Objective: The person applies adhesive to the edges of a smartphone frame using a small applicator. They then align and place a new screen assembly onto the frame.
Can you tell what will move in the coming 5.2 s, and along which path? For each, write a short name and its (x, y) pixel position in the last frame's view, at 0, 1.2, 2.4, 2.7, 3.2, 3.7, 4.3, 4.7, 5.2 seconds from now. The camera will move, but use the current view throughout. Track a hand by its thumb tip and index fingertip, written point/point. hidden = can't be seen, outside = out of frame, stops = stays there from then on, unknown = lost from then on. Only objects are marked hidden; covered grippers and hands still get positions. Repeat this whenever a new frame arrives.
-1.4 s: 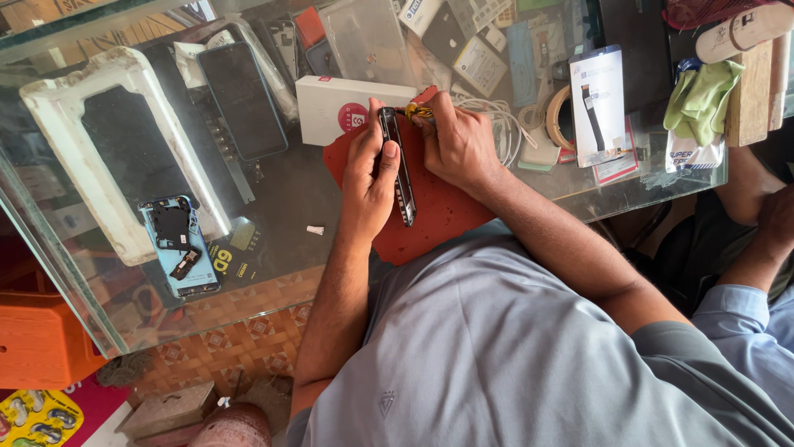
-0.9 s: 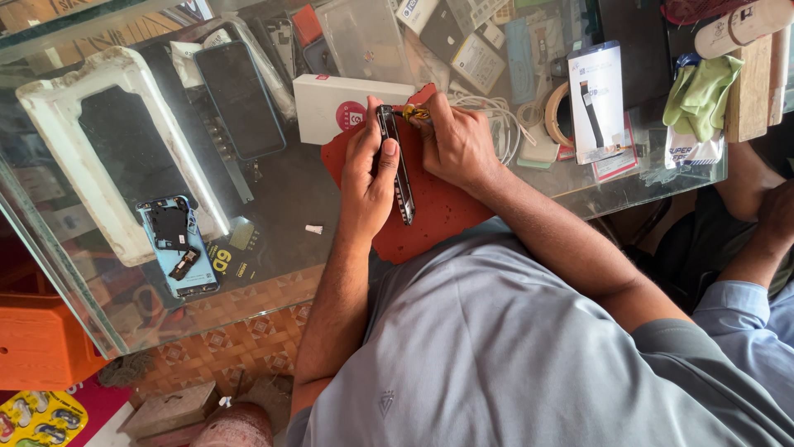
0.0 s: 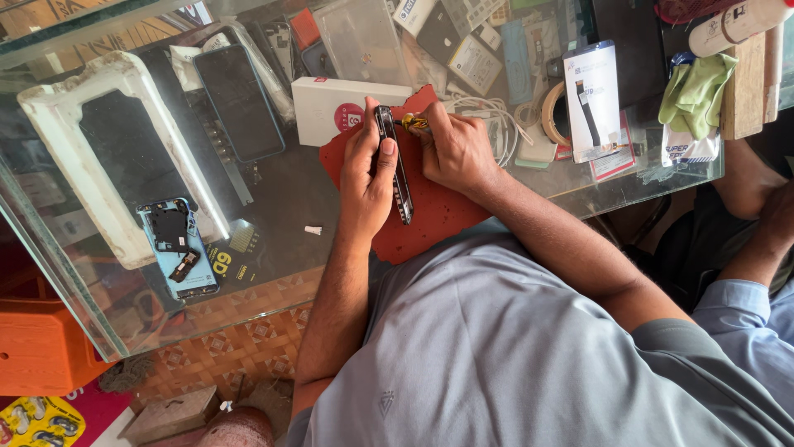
yellow glue tube: (416, 124) (420, 136) (422, 152) (423, 155) (424, 163) (425, 169) (427, 180) (429, 186) (430, 192)
right hand: (431, 135)/(428, 120) (436, 149)/(433, 135) (441, 164)/(435, 152) (442, 164)/(439, 156) (441, 172)/(436, 162) (440, 179)/(439, 169) (441, 190)/(436, 176) (446, 196)/(435, 181) (448, 201)/(436, 188)

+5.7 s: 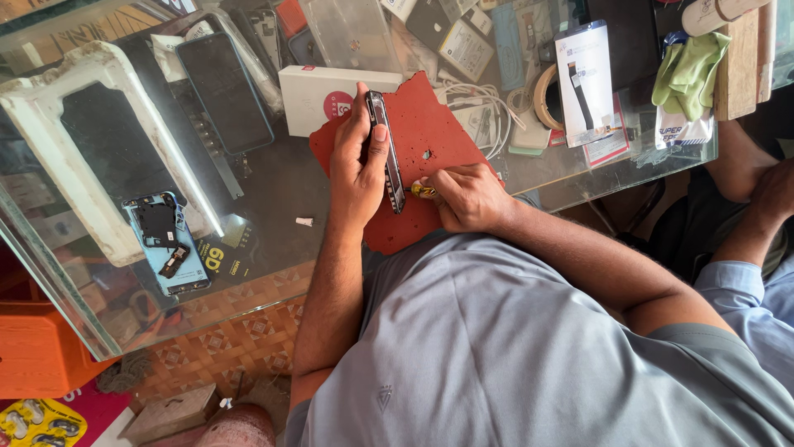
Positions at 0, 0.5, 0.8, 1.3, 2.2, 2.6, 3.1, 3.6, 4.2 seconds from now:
smartphone frame: (388, 151) (388, 151) (382, 155) (353, 130) (379, 160) stops
yellow glue tube: (423, 189) (425, 195) (446, 184) (469, 144) (431, 138) (431, 139) (431, 139) (429, 145) (429, 152)
left hand: (383, 127)/(362, 89) (383, 127)/(362, 87) (372, 130)/(357, 99) (341, 143)/(315, 133) (383, 171)/(348, 161) stops
right hand: (444, 194)/(430, 185) (446, 201)/(430, 191) (446, 187)/(447, 183) (463, 148)/(467, 142) (441, 146)/(438, 136) (444, 148)/(439, 137) (444, 148)/(440, 138) (448, 156)/(441, 145) (454, 166)/(443, 153)

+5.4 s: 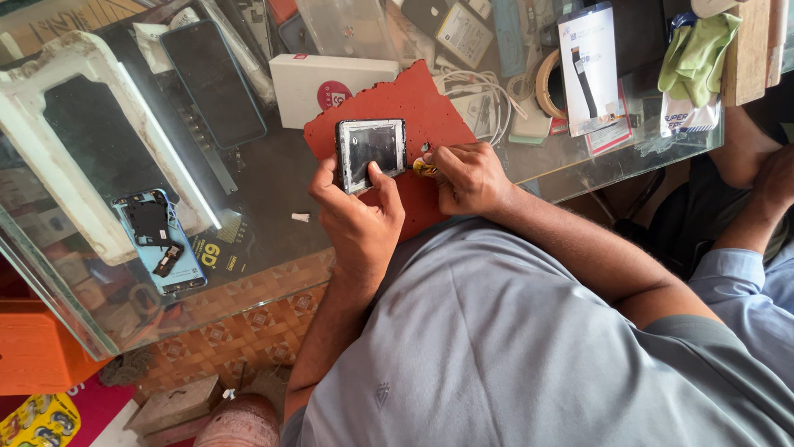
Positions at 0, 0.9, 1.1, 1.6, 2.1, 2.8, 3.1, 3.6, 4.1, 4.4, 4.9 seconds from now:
smartphone frame: (372, 153) (351, 151) (353, 138) (375, 135) (404, 148) (420, 156) (405, 150) (416, 145) (423, 140) stops
yellow glue tube: (426, 166) (497, 117) (464, 154) (437, 156) (458, 131) (467, 115) (461, 106) (465, 97) (477, 85) (453, 81) (447, 84)
left hand: (376, 164)/(338, 155) (335, 165)/(293, 150) (343, 165)/(290, 139) (371, 180)/(318, 153) (319, 185)/(369, 165) (377, 171)/(392, 147) (376, 167)/(370, 141) (418, 158)/(389, 100) (431, 151)/(398, 70) (429, 150)/(396, 71) unknown
right hand: (449, 175)/(436, 164) (500, 117)/(496, 126) (467, 152)/(458, 156) (439, 154)/(414, 150) (461, 126)/(449, 135) (468, 109)/(454, 117) (468, 96)/(449, 100) (475, 87)/(453, 89) (465, 90)/(477, 93) (447, 85)/(462, 81) (441, 88)/(460, 91)

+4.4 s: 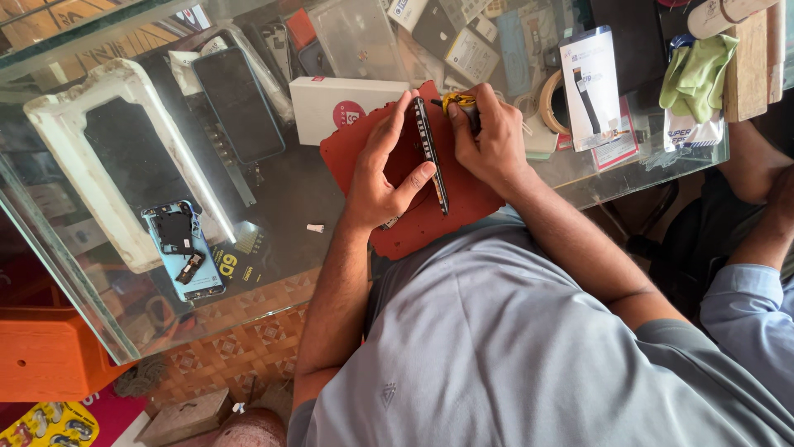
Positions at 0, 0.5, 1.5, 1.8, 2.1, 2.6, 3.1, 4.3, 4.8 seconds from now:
yellow glue tube: (459, 102) (453, 105) (451, 110) (453, 112) (454, 116) (455, 122) (455, 127) (459, 140) (460, 150)
right hand: (453, 106)/(467, 102) (448, 109)/(466, 111) (451, 115)/(465, 114) (453, 118)/(464, 113) (456, 121)/(465, 116) (461, 127)/(465, 121) (464, 134)/(466, 127) (473, 152)/(470, 142) (476, 160)/(470, 150)

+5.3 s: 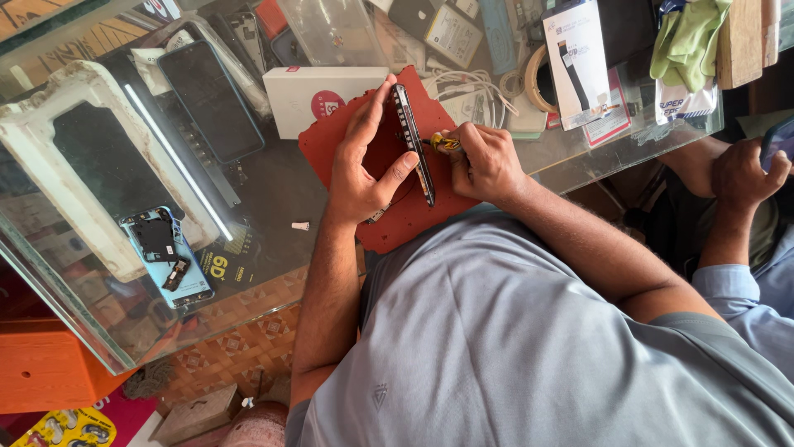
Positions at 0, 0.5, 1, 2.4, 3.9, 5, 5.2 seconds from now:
yellow glue tube: (444, 144) (447, 150) (448, 155) (454, 175) (456, 188) (458, 181) (464, 162)
right hand: (464, 153)/(453, 140) (465, 161)/(455, 152) (463, 163)/(458, 156) (472, 181)/(458, 171) (480, 191)/(466, 185) (475, 186)/(462, 175) (469, 169)/(472, 164)

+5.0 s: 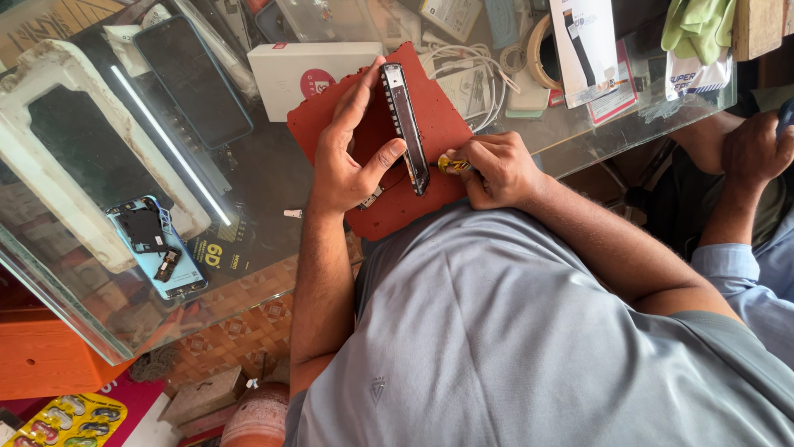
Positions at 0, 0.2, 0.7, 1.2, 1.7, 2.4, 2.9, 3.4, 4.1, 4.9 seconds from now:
smartphone frame: (406, 129) (405, 129) (405, 131) (396, 133) (393, 133) (395, 134) (395, 134) (388, 126) (388, 114) (396, 117)
yellow glue tube: (454, 164) (460, 144) (450, 134) (490, 113) (469, 171) (465, 173) (466, 170) (478, 84) (470, 74) (471, 24)
left hand: (408, 145)/(373, 66) (406, 145)/(371, 67) (406, 145)/(371, 68) (348, 139)/(332, 79) (345, 144)/(325, 87) (347, 144)/(330, 91) (349, 143)/(333, 90) (343, 141)/(330, 101) (335, 143)/(342, 93) (361, 134)/(354, 100)
right hand: (471, 169)/(458, 157) (465, 151)/(469, 146) (457, 137)/(462, 134) (483, 112)/(494, 118) (476, 179)/(478, 172) (479, 179)/(478, 173) (479, 174)/(477, 170) (475, 83)/(476, 85) (470, 67)/(459, 73) (471, 16)/(454, 25)

